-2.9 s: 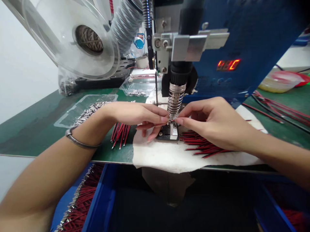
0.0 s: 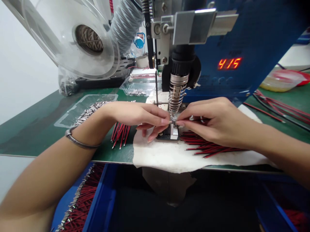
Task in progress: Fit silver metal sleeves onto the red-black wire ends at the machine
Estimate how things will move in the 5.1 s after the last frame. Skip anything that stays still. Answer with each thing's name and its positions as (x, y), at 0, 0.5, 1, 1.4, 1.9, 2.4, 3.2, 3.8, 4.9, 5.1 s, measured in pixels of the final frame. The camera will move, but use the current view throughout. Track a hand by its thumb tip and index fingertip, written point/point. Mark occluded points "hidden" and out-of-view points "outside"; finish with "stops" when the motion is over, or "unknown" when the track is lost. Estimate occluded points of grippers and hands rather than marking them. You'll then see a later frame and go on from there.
left hand: (170, 125)/(158, 134) (174, 126)/(158, 136) (171, 127)/(148, 135) (166, 117)/(155, 113) (167, 124)/(151, 114) (167, 123)/(149, 113) (169, 124)/(150, 115) (169, 122)/(152, 114) (168, 122)/(151, 114) (168, 124)/(148, 113)
right hand: (179, 123)/(176, 128) (182, 122)/(175, 128) (181, 121)/(176, 127) (182, 120)/(178, 127) (182, 121)/(177, 126) (182, 121)/(176, 126) (183, 122)/(178, 128) (180, 124)/(178, 130) (182, 118)/(177, 124) (185, 118)/(179, 125)

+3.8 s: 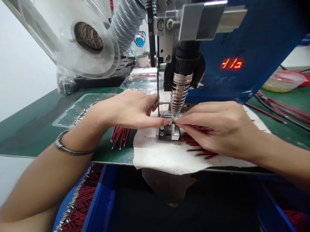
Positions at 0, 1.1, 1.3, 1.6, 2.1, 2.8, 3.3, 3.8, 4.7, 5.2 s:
left hand: (171, 122)/(153, 114) (169, 122)/(152, 114) (169, 124)/(148, 113) (168, 124)/(148, 113) (167, 125)/(149, 113) (164, 128)/(148, 113) (165, 130)/(148, 114) (165, 129)/(148, 114) stops
right hand: (182, 124)/(179, 130) (184, 119)/(179, 125) (187, 119)/(181, 125) (185, 122)/(178, 128) stops

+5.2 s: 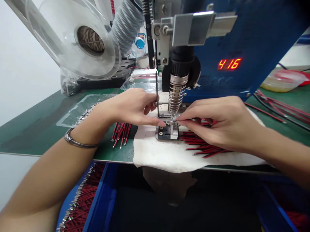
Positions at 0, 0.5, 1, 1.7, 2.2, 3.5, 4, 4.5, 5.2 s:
red-black wire with silver sleeve: (176, 122) (176, 128) (177, 130) (178, 130) (179, 130) (180, 129) (179, 129) (180, 130) (179, 132)
right hand: (183, 121)/(176, 127) (184, 128)/(176, 132) (184, 130)/(175, 133) (185, 130)/(182, 137) (184, 129)/(183, 136) (185, 128)/(178, 135) (186, 129)/(177, 134) stops

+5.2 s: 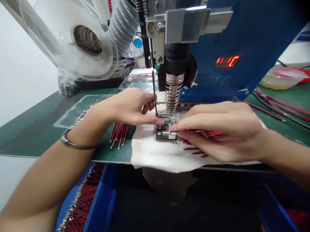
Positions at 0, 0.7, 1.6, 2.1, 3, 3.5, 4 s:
red-black wire with silver sleeve: (176, 132) (176, 149) (181, 158) (182, 153) (179, 138) (176, 135) (173, 131)
right hand: (182, 131)/(174, 135) (216, 161)/(182, 151) (199, 170)/(185, 170) (222, 166)/(190, 165) (185, 145)/(175, 143) unknown

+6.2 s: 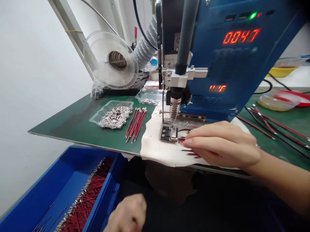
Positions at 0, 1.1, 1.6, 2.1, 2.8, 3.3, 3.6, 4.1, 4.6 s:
red-black wire with silver sleeve: (182, 140) (177, 147) (51, 196) hidden hidden hidden hidden hidden hidden
red-black wire: hidden hidden hidden hidden hidden (191, 129) (190, 129) (189, 129) (190, 122)
right hand: (190, 139)/(186, 144) (214, 223)/(175, 162) (188, 150)/(190, 156) (185, 143)/(189, 148) unknown

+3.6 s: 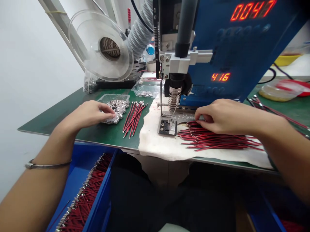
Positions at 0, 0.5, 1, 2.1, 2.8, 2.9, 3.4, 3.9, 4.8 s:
red-black wire: (189, 122) (188, 122) (189, 115) (187, 119) (187, 117) (186, 119) (186, 119) (186, 119) (190, 118)
silver metal sleeve: hidden hidden hidden hidden (160, 120) (161, 120) (162, 123) (167, 121) (168, 117)
left hand: (116, 114)/(113, 118) (117, 103)/(114, 106) (143, 116)/(140, 116) (153, 126)/(149, 129) (162, 126)/(153, 134) (163, 126)/(153, 134) (163, 127)/(154, 130) (166, 124)/(158, 133) (168, 122)/(158, 130)
right hand: (200, 121)/(199, 123) (195, 118)/(195, 121) (189, 114)/(189, 116) (182, 120)/(180, 122) (180, 118)/(180, 123) (179, 120)/(179, 124) (179, 119)/(176, 123) (178, 120)/(174, 123) (181, 120)/(178, 121)

